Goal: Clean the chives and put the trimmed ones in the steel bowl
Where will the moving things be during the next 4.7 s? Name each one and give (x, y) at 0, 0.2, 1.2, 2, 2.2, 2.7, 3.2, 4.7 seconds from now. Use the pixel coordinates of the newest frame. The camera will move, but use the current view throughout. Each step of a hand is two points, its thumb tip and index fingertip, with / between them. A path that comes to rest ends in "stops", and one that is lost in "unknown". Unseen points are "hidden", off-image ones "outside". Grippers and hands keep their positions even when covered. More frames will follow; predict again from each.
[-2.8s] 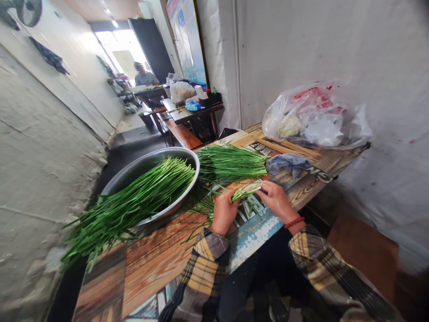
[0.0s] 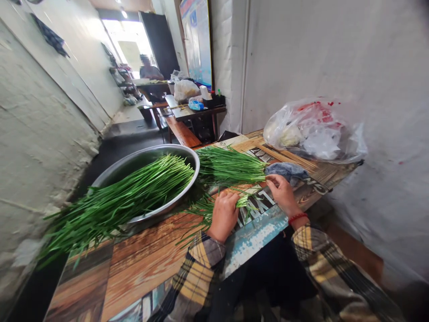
left hand: (235, 206)/(239, 208) (234, 205)/(239, 204) (237, 199)/(240, 198) (234, 199)/(239, 200) (235, 199)/(239, 199) (237, 200)/(245, 195) (239, 202)/(245, 202) (242, 204)/(245, 205)
right hand: (267, 181)/(265, 181) (265, 180)/(263, 178) (254, 201)/(251, 200) (262, 196)/(259, 191) (254, 196)/(249, 199) (252, 200)/(248, 201) (260, 189)/(254, 194) (246, 203)/(247, 201)

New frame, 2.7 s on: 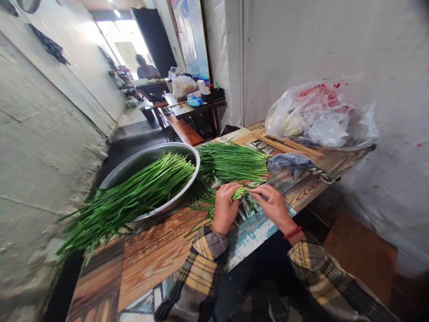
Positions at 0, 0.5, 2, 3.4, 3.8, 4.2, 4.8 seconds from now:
small bunch of green chives: (230, 196) (231, 195) (231, 197) (230, 196) (224, 191) stops
left hand: (237, 194)/(245, 189) (240, 196)/(246, 196) (243, 198)/(246, 199) (247, 198)/(248, 195) (231, 188)/(234, 189) (229, 186)/(230, 192) (233, 188)/(234, 196)
right hand: (252, 194)/(249, 194) (260, 182)/(255, 187) (247, 196)/(248, 194) (245, 198)/(244, 201) (266, 189)/(259, 187) (239, 210)/(227, 201) (265, 181)/(264, 182)

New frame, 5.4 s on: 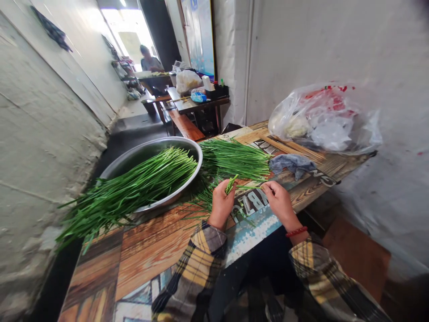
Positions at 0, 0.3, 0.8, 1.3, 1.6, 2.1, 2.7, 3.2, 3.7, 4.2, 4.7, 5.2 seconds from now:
small bunch of green chives: (225, 190) (234, 196) (228, 190) (226, 189) (228, 191) (230, 193) (232, 192) (230, 191) (231, 193) (230, 192) (221, 185) (230, 192)
left hand: (235, 183)/(237, 189) (245, 197)/(248, 199) (237, 187)/(239, 192) (235, 184)/(236, 192) (240, 189)/(243, 187) (242, 194)/(240, 198) (243, 191)/(239, 198) (242, 190)/(237, 197) (243, 190)/(239, 198) (242, 189)/(240, 197) (226, 181)/(229, 184) (239, 189)/(242, 193)
right hand: (264, 186)/(262, 190) (254, 192)/(251, 195) (268, 180)/(266, 179) (266, 183)/(265, 183) (259, 189)/(257, 190) (262, 185)/(257, 180) (263, 182)/(262, 186) (250, 191)/(249, 175) (250, 189)/(252, 173) (247, 189)/(244, 189) (251, 185)/(248, 182) (245, 186)/(243, 187)

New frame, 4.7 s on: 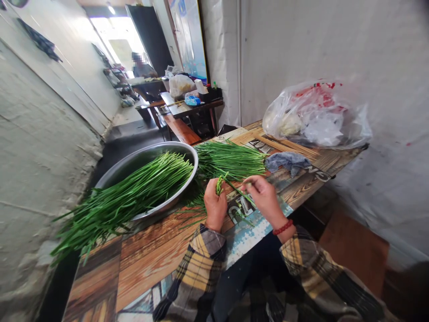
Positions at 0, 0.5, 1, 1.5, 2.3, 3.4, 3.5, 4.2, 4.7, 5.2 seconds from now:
small bunch of green chives: (217, 188) (227, 194) (220, 191) (224, 193) (228, 194) (222, 191) (222, 191) (225, 196) stops
left hand: (223, 183)/(226, 186) (236, 191)/(239, 194) (225, 188)/(230, 190) (237, 188)/(240, 188) (239, 191)/(237, 199) (228, 191)/(234, 190) (227, 189)/(233, 189) (235, 194)/(240, 191) (231, 191)/(235, 196) (232, 191)/(235, 195)
right hand: (246, 186)/(244, 184) (241, 187)/(239, 188) (251, 202)/(253, 201) (255, 196)/(252, 197) (267, 183)/(265, 174) (252, 176)/(249, 178) (250, 177)/(248, 179) (243, 194)/(238, 189) (257, 181)/(253, 180) (240, 188)/(240, 189)

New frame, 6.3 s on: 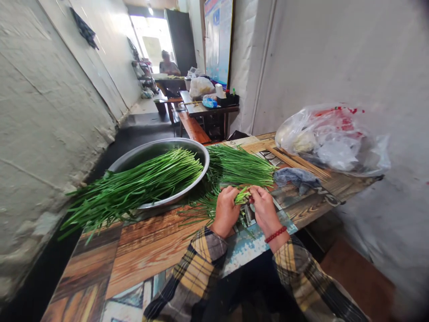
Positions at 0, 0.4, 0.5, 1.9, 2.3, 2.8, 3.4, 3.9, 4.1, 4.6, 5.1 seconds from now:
small bunch of green chives: (233, 197) (231, 196) (231, 196) (252, 184) (275, 165) (291, 162) (274, 156) (297, 125) (311, 117) (269, 144) (260, 152)
left hand: (239, 197)/(242, 201) (237, 197)/(242, 197) (236, 198)/(243, 196) (275, 192)/(283, 178) (239, 192)/(241, 187) (252, 211)/(251, 214) (268, 142)/(271, 140) (242, 176)/(238, 182) (220, 178)/(220, 180) (240, 175)/(236, 177) (213, 194)/(215, 190)

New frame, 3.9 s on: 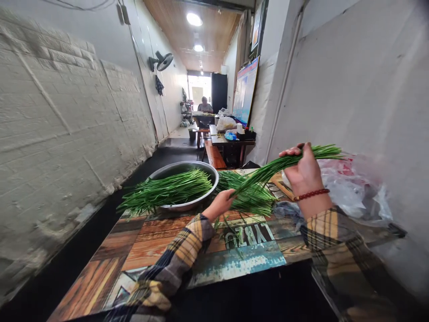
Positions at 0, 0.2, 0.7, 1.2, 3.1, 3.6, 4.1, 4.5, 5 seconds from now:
small bunch of green chives: (278, 165) (288, 161) (258, 175) (251, 180) (251, 183) (244, 186) (248, 190) (244, 191) (243, 194)
left hand: (239, 196)/(235, 201) (223, 195)/(223, 197) (232, 192)/(231, 194) (215, 205)/(217, 203) (196, 219)/(197, 216) (213, 222)/(217, 223) (194, 219)/(192, 218) (220, 212)/(219, 209) (204, 209)/(205, 216)
right hand: (305, 143)/(301, 148) (316, 141)/(313, 146) (273, 151)/(271, 155) (266, 150)/(266, 154) (268, 164)/(269, 167) (259, 169)/(260, 171) unknown

